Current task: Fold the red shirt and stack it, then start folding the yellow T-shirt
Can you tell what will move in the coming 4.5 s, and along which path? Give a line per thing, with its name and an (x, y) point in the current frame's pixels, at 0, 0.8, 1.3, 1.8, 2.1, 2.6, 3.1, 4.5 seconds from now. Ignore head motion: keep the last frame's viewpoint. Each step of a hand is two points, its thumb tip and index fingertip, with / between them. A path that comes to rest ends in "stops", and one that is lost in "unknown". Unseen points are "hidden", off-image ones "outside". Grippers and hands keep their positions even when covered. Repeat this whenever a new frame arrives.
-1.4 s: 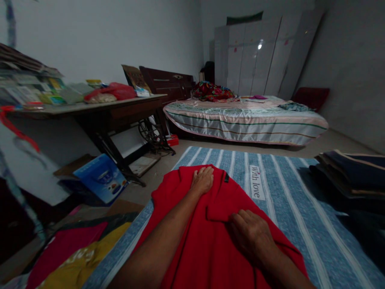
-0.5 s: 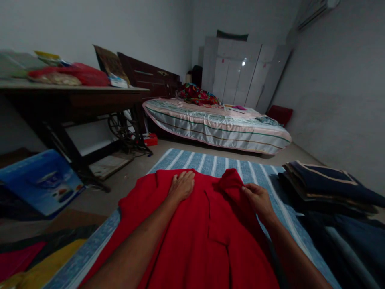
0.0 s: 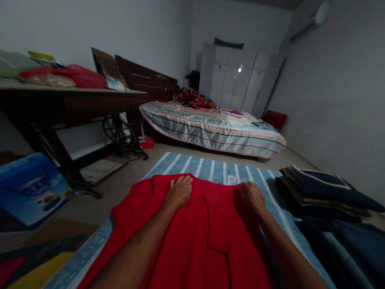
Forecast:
right hand: (243, 190)/(240, 190) (235, 191)/(238, 188) stops

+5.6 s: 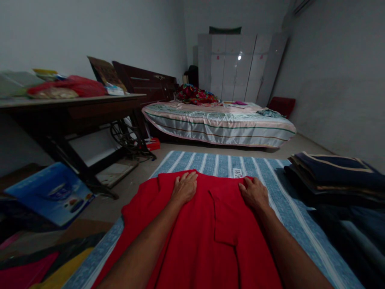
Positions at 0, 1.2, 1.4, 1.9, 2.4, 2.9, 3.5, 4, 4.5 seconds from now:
red shirt: (200, 229) (201, 228) (201, 231) (194, 269) outside outside outside outside outside
left hand: (195, 182)/(197, 175) (191, 174)/(192, 174) (187, 178)/(190, 178) (169, 213)/(175, 214) (142, 280)/(153, 277) (146, 285)/(153, 285) (143, 285)/(150, 288) stops
right hand: (241, 184)/(245, 181) (250, 183)/(252, 184) (252, 182)/(251, 183) (263, 237)/(264, 238) outside outside stops

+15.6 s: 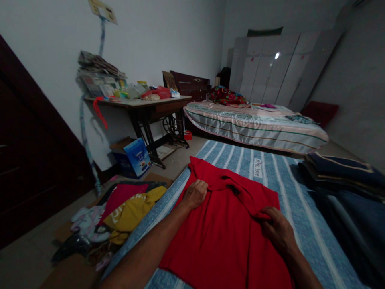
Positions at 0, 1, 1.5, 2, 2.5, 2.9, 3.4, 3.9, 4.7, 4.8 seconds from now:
red shirt: (222, 226) (222, 226) (222, 226) (221, 226) (221, 225) (220, 221) (222, 202) (227, 186) (224, 188) (224, 189)
left hand: (204, 189)/(206, 192) (204, 190)/(206, 192) (204, 189)/(206, 192) (204, 189)/(206, 192) (203, 189)/(205, 192) (204, 189)/(205, 191) (215, 163)/(218, 165) (224, 149)/(227, 152) (225, 163)/(226, 161) (225, 164)/(225, 162)
right hand: (265, 220)/(259, 214) (264, 220)/(260, 214) (265, 220)/(260, 215) (265, 220)/(260, 214) (264, 220)/(259, 214) (262, 220)/(259, 214) (269, 183)/(266, 181) unknown

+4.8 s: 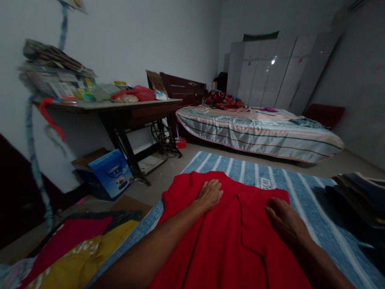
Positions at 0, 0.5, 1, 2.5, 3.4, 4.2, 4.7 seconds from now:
left hand: (222, 192)/(222, 187) (223, 192)/(220, 182) (223, 192)/(220, 183) (199, 179)/(198, 176) (176, 174)/(177, 176) (173, 174)/(174, 171) (170, 176)/(174, 172)

